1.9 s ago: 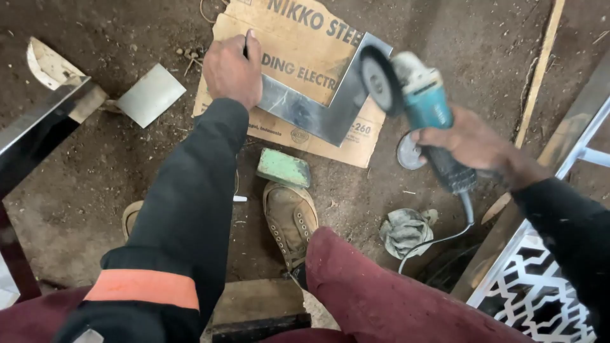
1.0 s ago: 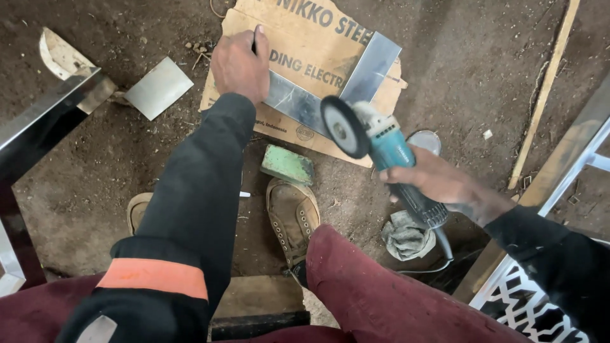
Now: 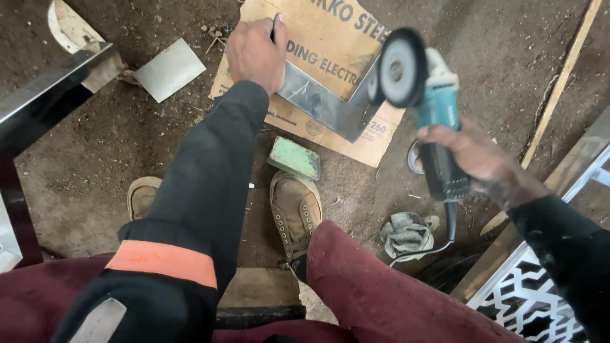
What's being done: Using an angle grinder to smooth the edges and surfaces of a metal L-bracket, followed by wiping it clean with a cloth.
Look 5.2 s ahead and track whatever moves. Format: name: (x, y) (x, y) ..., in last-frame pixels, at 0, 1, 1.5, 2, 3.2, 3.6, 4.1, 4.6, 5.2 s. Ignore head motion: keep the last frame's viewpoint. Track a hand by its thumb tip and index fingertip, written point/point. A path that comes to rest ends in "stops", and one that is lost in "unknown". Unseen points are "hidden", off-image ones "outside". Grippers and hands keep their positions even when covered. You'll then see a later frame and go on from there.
teal angle grinder: (437, 110) (412, 135) (402, 141) (444, 98) (416, 158) (451, 110) (413, 160) (433, 135) (438, 111)
metal L-bracket: (349, 120) (343, 117) (335, 114) (348, 119) (342, 119) (347, 120) (340, 118) (346, 121) (347, 117)
left hand: (278, 20)/(273, 49) (276, 18)/(272, 45) (278, 20)/(274, 41) (277, 21)/(274, 50) (277, 21)/(273, 31) (277, 22)/(272, 37) (276, 20)/(274, 28) stops
right hand: (420, 129)/(417, 133) (398, 155)/(394, 158) (390, 164)/(386, 156) (429, 114)/(424, 115) (404, 189)/(403, 159) (431, 136)/(433, 118) (399, 190)/(401, 160) (418, 161)/(444, 107) (438, 142)/(464, 98)

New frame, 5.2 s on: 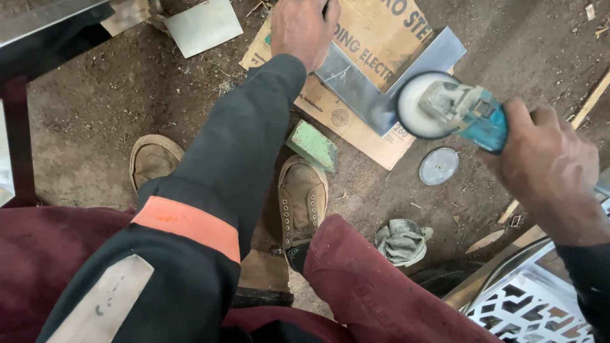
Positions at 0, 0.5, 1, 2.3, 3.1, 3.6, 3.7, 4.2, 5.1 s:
teal angle grinder: (479, 124) (454, 148) (485, 108) (500, 99) (487, 127) (486, 124) (491, 119) (451, 154) (418, 171)
metal L-bracket: (381, 112) (372, 105) (381, 110) (383, 113) (382, 109) (383, 110) (383, 110) (380, 109) (370, 101)
right hand: (473, 155)/(508, 116) (454, 174)/(477, 137) (471, 143)/(510, 110) (486, 130)/(529, 97) (464, 154)/(467, 143) (464, 152)/(465, 140) (469, 144)/(467, 131) (437, 176)/(431, 160) (401, 193)/(397, 166)

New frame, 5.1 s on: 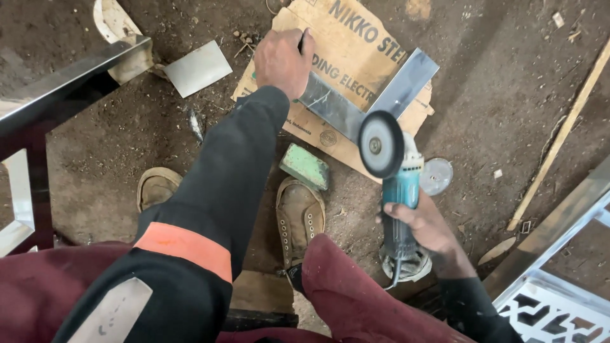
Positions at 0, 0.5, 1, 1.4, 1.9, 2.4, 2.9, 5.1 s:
teal angle grinder: (402, 186) (421, 166) (442, 140) (421, 155) (417, 155) (412, 151) (407, 184) (417, 186)
metal L-bracket: (355, 124) (365, 130) (372, 132) (366, 130) (364, 131) (357, 144) (357, 141) hidden
left hand: (307, 34)/(303, 53) (310, 33)/(303, 54) (311, 35)/(304, 57) (311, 32)/(305, 54) (312, 34)/(307, 52) (316, 37)/(308, 55) (317, 35)/(317, 25) unknown
right hand: (386, 207)/(384, 182) (397, 187)/(403, 160) (416, 162)/(418, 143) (395, 173)/(403, 152) (393, 172)/(398, 165) (388, 169)/(397, 157) (386, 202)/(397, 178) (401, 214)/(415, 189)

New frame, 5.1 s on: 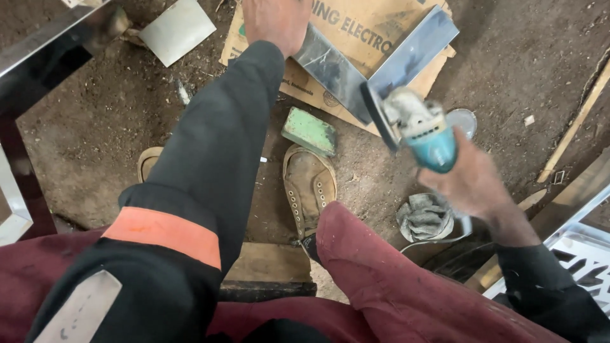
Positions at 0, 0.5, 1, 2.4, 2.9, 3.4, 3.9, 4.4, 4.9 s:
teal angle grinder: (431, 146) (423, 149) (421, 160) (455, 127) (441, 135) (430, 136) (449, 102) (440, 86) (434, 83)
metal L-bracket: hidden hidden hidden (397, 40) (392, 42) (380, 39) (379, 39) (369, 31) (362, 15)
right hand: (413, 179)/(429, 149) (412, 173)/(441, 136) (413, 185)/(433, 141) (434, 153)/(438, 136) (423, 158)/(424, 138) (417, 165)/(418, 138) (432, 137)/(436, 118) (425, 120)/(428, 107) (424, 117)/(424, 115)

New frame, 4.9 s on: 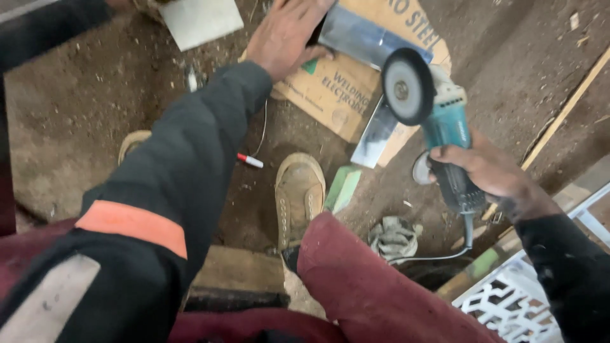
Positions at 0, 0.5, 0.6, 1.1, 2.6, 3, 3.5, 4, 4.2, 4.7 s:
teal angle grinder: (446, 128) (446, 168) (467, 139) (448, 173) (464, 146) (448, 188) (491, 179) (488, 173) (480, 175) (471, 171)
metal L-bracket: (389, 52) (408, 67) stops
green polishing compound block: (342, 189) (342, 189) (342, 189) (342, 189) (342, 189) (342, 189) (342, 178) (359, 159) (363, 153) (383, 147)
left hand: (333, 53)/(334, 1) (335, 54)/outside (335, 56)/outside (334, 56)/(332, 1) (333, 55)/(330, 9) (326, 106)/(335, 85) (350, 212)/(356, 198) (361, 180)/(364, 138) (368, 171)/(374, 126) (391, 167)/(378, 133)
right hand: (434, 155)/(429, 152) (439, 197)/(434, 163) (455, 172)/(454, 153) (439, 198)/(440, 164) (447, 177)/(451, 154) (442, 216)/(436, 200) (472, 204)/(478, 185) (470, 202)/(494, 166) (466, 205)/(491, 167) (460, 203)/(487, 156)

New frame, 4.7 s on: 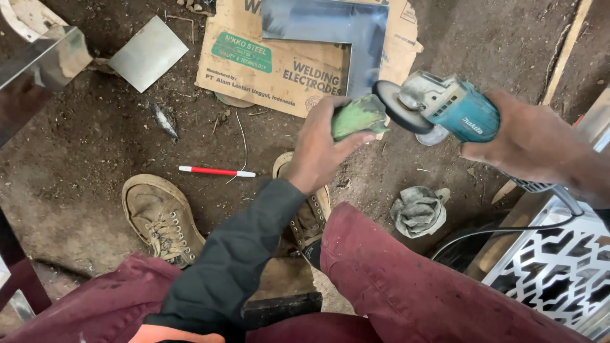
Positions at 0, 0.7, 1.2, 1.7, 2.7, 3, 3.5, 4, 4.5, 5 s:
teal angle grinder: (465, 113) (456, 135) (466, 84) (427, 123) (444, 60) (428, 129) (441, 107) (462, 69) (471, 60) (462, 100)
green polishing compound block: (360, 117) (361, 141) (334, 167) stops
left hand: (371, 136)/(350, 105) (372, 161)/(346, 126) (299, 68)/(262, 8) (288, 36)/outside (288, 43)/outside (285, 45)/outside (280, 46)/outside stops
right hand: (461, 153)/(480, 91) (457, 172)/(466, 120) (458, 121)/(452, 105) (431, 156)/(417, 125) (437, 104)/(436, 88) (432, 161)/(423, 132) (439, 151)/(437, 121) (452, 121)/(449, 92) (463, 115)/(461, 87) (460, 137)/(453, 116)

